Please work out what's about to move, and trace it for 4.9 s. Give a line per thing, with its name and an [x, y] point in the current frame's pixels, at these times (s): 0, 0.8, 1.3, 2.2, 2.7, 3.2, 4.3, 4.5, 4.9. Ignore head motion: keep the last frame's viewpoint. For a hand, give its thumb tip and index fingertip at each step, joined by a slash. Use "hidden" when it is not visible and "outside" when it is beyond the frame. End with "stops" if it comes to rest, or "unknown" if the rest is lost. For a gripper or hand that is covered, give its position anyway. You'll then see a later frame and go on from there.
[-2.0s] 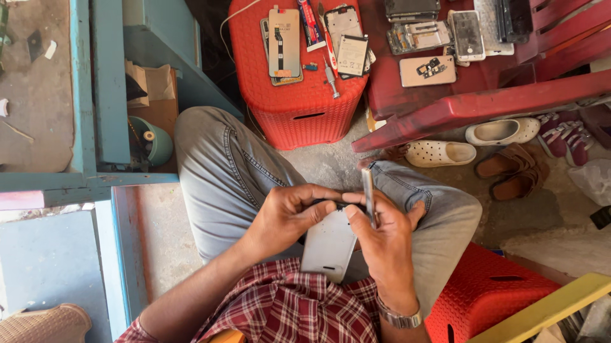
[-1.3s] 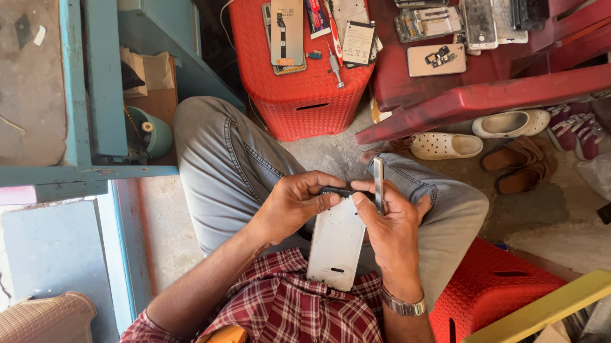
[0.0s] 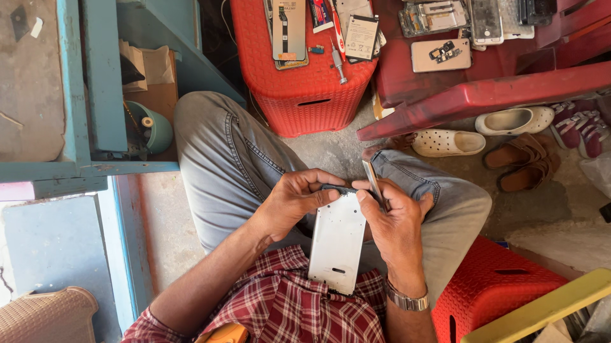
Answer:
silver phone frame with black rim: [337, 239] [337, 238] [338, 238] [231, 199] [223, 199] stops
slim metal utility knife: [373, 185] [370, 186] [364, 192] [389, 184] [377, 191] [374, 198] [427, 209] [415, 215] [391, 233]
left hand: [335, 195]/[343, 187] [336, 191]/[346, 187] [339, 194]/[349, 189] [216, 163]/[215, 150] [259, 178]/[263, 168] [340, 202]/[348, 204] [342, 193]/[352, 190] [341, 190]/[352, 188] [340, 186]/[352, 187]
right hand: [357, 194]/[355, 184] [355, 195]/[353, 184] [351, 195]/[357, 185] [363, 199]/[364, 196] [353, 200]/[353, 197] [356, 204]/[358, 197] [439, 197]/[402, 193] [406, 211]/[397, 199] [376, 219]/[378, 201]

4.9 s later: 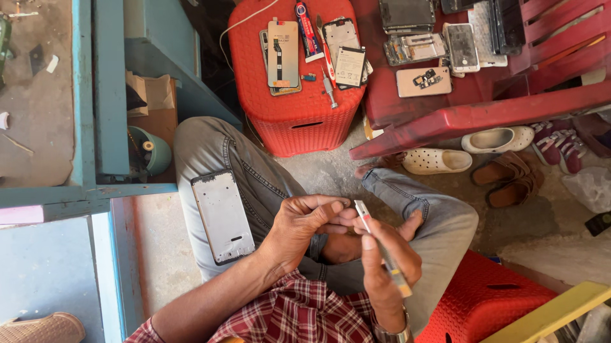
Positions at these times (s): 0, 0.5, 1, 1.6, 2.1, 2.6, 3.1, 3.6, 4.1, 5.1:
slim metal utility knife: [383, 249] [371, 252] [369, 252] [368, 251] [364, 255] [369, 255] [382, 260] [386, 258] stops
left hand: [333, 204]/[345, 205] [333, 203]/[345, 207] [336, 203]/[347, 207] [335, 203]/[346, 207] [334, 203]/[347, 207] [338, 205]/[351, 208] [348, 212]/[360, 215] [353, 209]/[365, 208] [352, 208]/[364, 204] [353, 208]/[363, 201]
right hand: [368, 236]/[369, 219] [357, 237]/[359, 224] [353, 236]/[357, 223] [355, 235]/[360, 223] [350, 234]/[354, 224] [354, 237]/[359, 225] [365, 241]/[373, 230] [372, 239]/[379, 225] [373, 239]/[380, 224] [373, 235]/[380, 220]

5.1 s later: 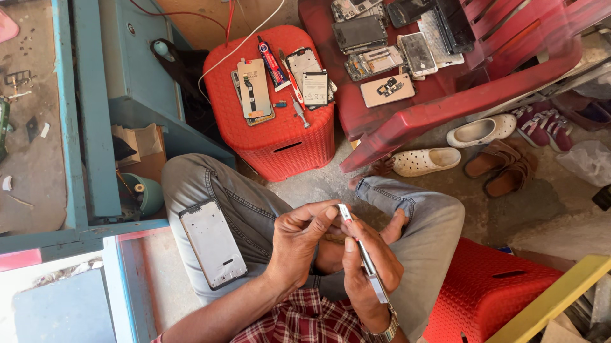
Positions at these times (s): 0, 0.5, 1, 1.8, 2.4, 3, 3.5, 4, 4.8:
slim metal utility knife: [363, 253] [365, 254] [362, 253] [361, 252] [360, 253] [358, 255] [378, 245] [364, 240] [371, 243]
left hand: [329, 214]/[339, 206] [328, 214]/[339, 206] [325, 211]/[339, 210] [324, 210]/[338, 210] [323, 209]/[338, 211] [330, 209]/[343, 212] [330, 208]/[344, 210] [334, 217]/[346, 220] [339, 223]/[345, 223]
right hand: [350, 236]/[354, 220] [351, 235]/[355, 219] [347, 234]/[348, 221] [345, 237]/[346, 221] [344, 237]/[345, 222] [346, 239]/[346, 225] [371, 231]/[369, 212] [343, 224]/[344, 217] [351, 228]/[353, 222]

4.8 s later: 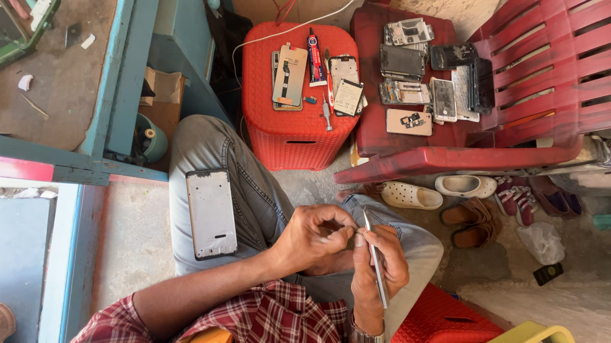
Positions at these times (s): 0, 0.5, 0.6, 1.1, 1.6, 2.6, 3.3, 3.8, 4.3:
slim metal utility knife: [375, 257] [374, 263] [373, 263] [372, 266] [368, 272] [375, 278] [371, 277] stops
left hand: [348, 230]/[351, 231] [350, 230]/[359, 232] [349, 227]/[357, 231] [349, 231]/[358, 233] [354, 243]/[366, 237] [345, 226]/[349, 225] stops
right hand: [359, 238]/[365, 233] [360, 241]/[369, 235] [358, 243]/[367, 237] [352, 239]/[363, 238] [364, 245]/[368, 246] [360, 249]/[367, 240] stops

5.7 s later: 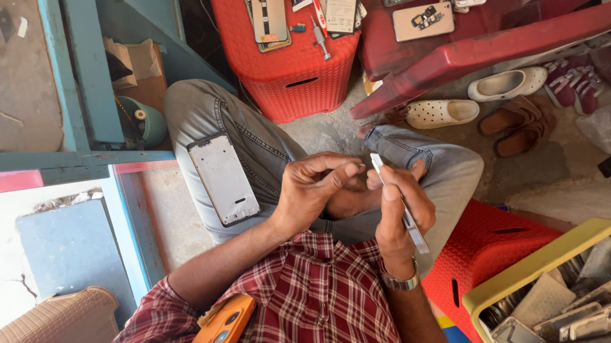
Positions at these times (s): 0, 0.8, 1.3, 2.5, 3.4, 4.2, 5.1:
slim metal utility knife: [399, 203] [381, 209] [377, 209] [378, 210] [380, 211] [376, 210] [371, 210]
left hand: [350, 170]/[357, 165] [346, 167]/[356, 163] [347, 166]/[357, 162] [346, 167]/[356, 160] [343, 164]/[355, 163] stops
right hand: [388, 185]/[383, 167] [366, 190]/[373, 173] [363, 191]/[369, 175] [366, 189]/[370, 173] [371, 190]/[377, 174] [364, 188]/[369, 173] [358, 187]/[363, 175]

